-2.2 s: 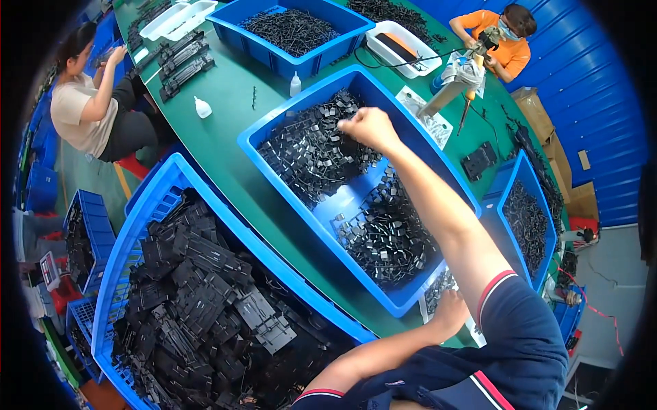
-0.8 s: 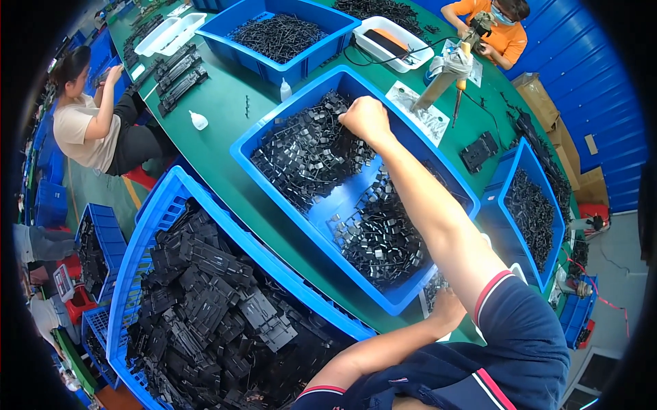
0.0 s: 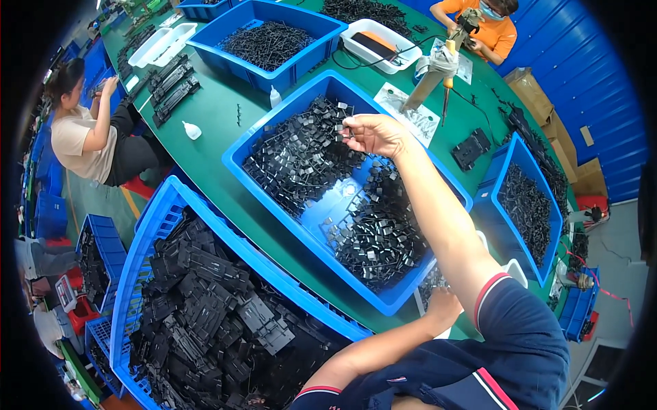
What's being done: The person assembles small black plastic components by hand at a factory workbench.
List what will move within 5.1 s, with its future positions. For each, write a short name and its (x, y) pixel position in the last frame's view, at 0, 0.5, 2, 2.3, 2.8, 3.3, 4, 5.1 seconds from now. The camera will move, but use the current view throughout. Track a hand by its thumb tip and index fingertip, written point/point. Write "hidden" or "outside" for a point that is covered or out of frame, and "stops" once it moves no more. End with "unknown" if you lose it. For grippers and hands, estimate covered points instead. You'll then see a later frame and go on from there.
bunch of small black plastic parts: (347, 133) (338, 140) (323, 115) (327, 129) (326, 133) (319, 122) (282, 134) (294, 137)
left hand: (460, 298)/(461, 296) (461, 301)/(462, 300) (453, 307)/(450, 306) (449, 310)/(447, 309) (452, 308)/(450, 307) (456, 303)/(456, 303) (454, 304)/(450, 303) (452, 310)/(449, 309)
right hand: (348, 119)/(346, 123) (341, 127)/(337, 131) (321, 114)/(331, 116) (323, 124)/(326, 129) (332, 129)/(333, 129) (317, 131)/(319, 123) (289, 138)/(283, 137) (295, 146)/(293, 141)

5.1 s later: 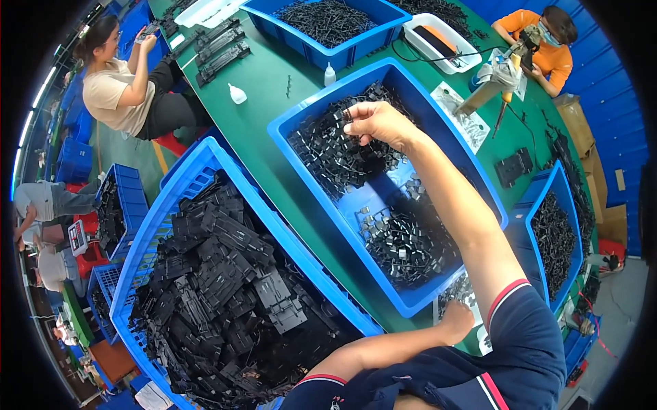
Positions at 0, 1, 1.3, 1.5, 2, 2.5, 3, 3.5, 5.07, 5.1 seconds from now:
bunch of small black plastic parts: (346, 119) (337, 195) (346, 177) (332, 185) (358, 169) (401, 120) (372, 125) (383, 103) (487, 345) (487, 344)
left hand: (462, 323)/(460, 322) (461, 325)/(460, 324) (461, 326)/(460, 325) (472, 320)/(472, 316) (465, 321)/(463, 321) (462, 324)/(460, 322) (462, 323)/(460, 323) (460, 315)/(458, 316) (485, 336)/(482, 323) (487, 332)/(483, 320)
right hand: (346, 127)/(344, 122) (339, 201)/(335, 190) (341, 186)/(339, 176) (336, 187)/(332, 183) (351, 169)/(349, 165) (393, 124)/(395, 118) (375, 130)/(370, 119) (384, 111)/(385, 107) (491, 340)/(492, 328) (492, 339)/(493, 328)

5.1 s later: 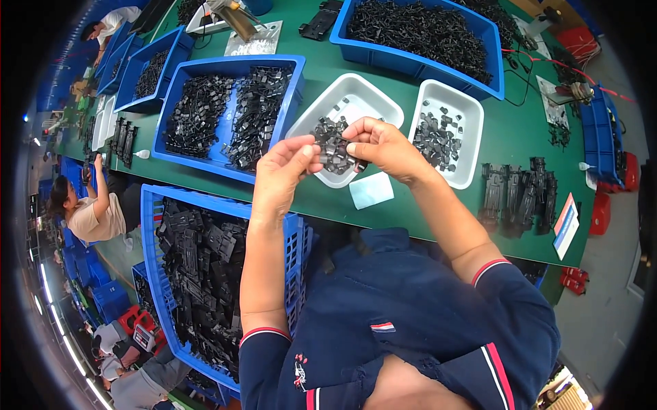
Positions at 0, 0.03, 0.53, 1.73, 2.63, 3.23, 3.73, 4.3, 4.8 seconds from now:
bunch of small black plastic parts: (357, 157) (357, 156) (368, 143) (352, 131) (353, 147) (347, 147) (347, 153) (375, 249) (421, 162)
left hand: (309, 147)/(312, 140) (306, 142)/(311, 138) (323, 120)/(332, 129) (342, 123)/(342, 120) (348, 147)/(350, 154) (344, 144)/(347, 146) (349, 153)/(349, 158) (378, 257)/(359, 272) (299, 178)/(301, 195)
right hand: (349, 147)/(344, 137) (350, 146)/(346, 137) (365, 133)/(362, 125) (362, 133)/(357, 124) (358, 151)/(354, 147) (364, 141)/(355, 140) (357, 143)/(350, 144) (394, 262)/(408, 258) (426, 170)/(438, 183)

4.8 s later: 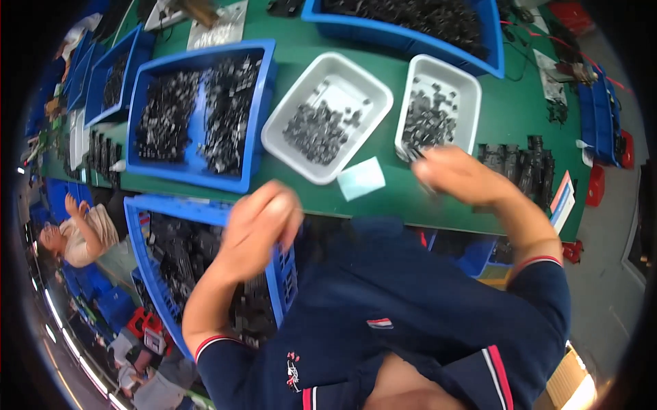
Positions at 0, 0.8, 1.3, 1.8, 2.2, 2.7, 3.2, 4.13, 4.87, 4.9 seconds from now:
bunch of small black plastic parts: (417, 164) (378, 119) (359, 128) (369, 144) (365, 128) (349, 119) (360, 94) (351, 110) (378, 70) (380, 65)
left hand: (280, 199)/(284, 216) (316, 118)/(309, 114) (370, 153)/(353, 149) (375, 145)/(367, 149) (357, 118)/(357, 121) (338, 117)/(340, 137) (331, 111)/(326, 112) (344, 111)/(353, 132) (361, 127)/(359, 142) (363, 137)/(360, 148)
right hand: (423, 176)/(435, 185) (378, 108)/(367, 125) (356, 130)/(356, 151) (348, 114)/(355, 133) (346, 83)/(353, 98) (341, 75)/(345, 84) (359, 49)/(359, 72) (340, 75)/(345, 97) (371, 58)/(373, 64) (373, 51)/(374, 62)

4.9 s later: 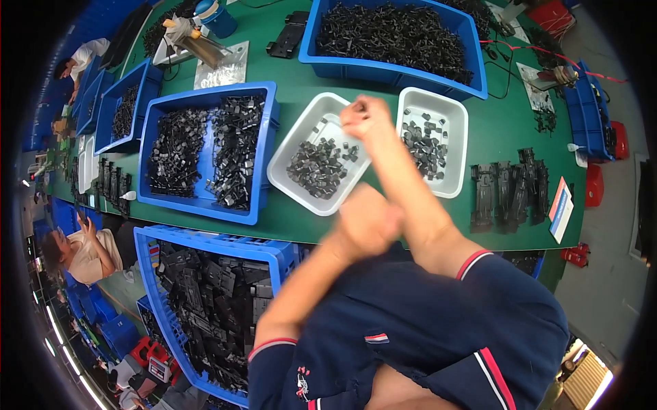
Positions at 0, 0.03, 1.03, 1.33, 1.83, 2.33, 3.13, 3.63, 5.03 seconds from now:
bunch of small black plastic parts: (361, 108) (362, 102) (338, 150) (335, 147) (334, 145) (351, 149) (332, 138) (361, 123) hidden
left hand: (347, 164)/(347, 178) (349, 172)/(348, 183) (338, 156)/(335, 167) (334, 157)/(327, 163) (334, 155)/(335, 161) (349, 169)/(346, 173) (324, 135)/(330, 150) (338, 173)/(327, 178) (320, 193)/(318, 187)
right hand: (354, 96)/(356, 102) (354, 90)/(356, 101) (324, 119)/(334, 138) (327, 116)/(333, 135) (327, 116)/(334, 129) (350, 108)/(354, 115) (323, 96)/(329, 115) (366, 93)/(354, 109) (153, 118)/(163, 119)

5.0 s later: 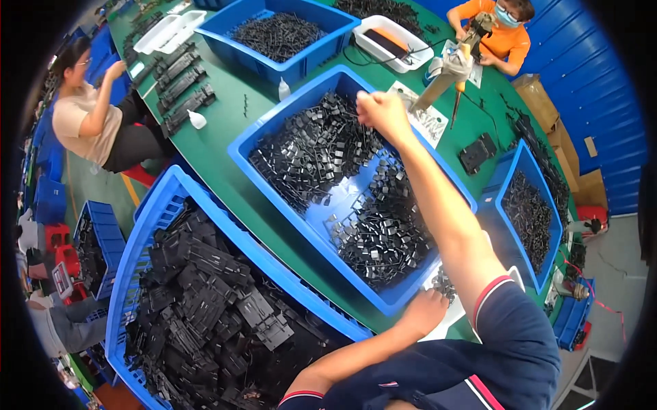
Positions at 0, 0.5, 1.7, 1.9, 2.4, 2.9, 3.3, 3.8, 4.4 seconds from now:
bunch of small black plastic parts: hidden (329, 110) (324, 115) (316, 113) (329, 107) (327, 111) (335, 96) (350, 108) (386, 138)
right hand: (360, 93)/(359, 105) (326, 115)/(337, 109) (328, 119)/(325, 115) (322, 123)/(317, 114) (331, 106)/(333, 98) (336, 108)/(328, 109) (342, 99)/(334, 92) (351, 116)/(351, 108) (395, 145)/(396, 141)

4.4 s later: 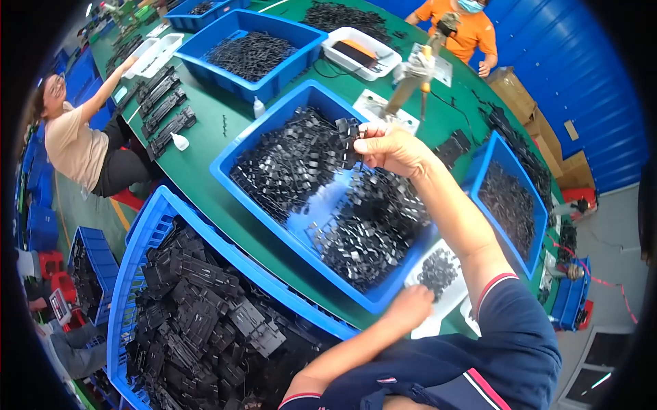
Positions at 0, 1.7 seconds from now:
bunch of small black plastic parts: (350, 139) (477, 329)
left hand: (430, 309)/(427, 301) (475, 309)/(466, 301)
right hand: (358, 144)/(360, 140) (483, 327)/(478, 321)

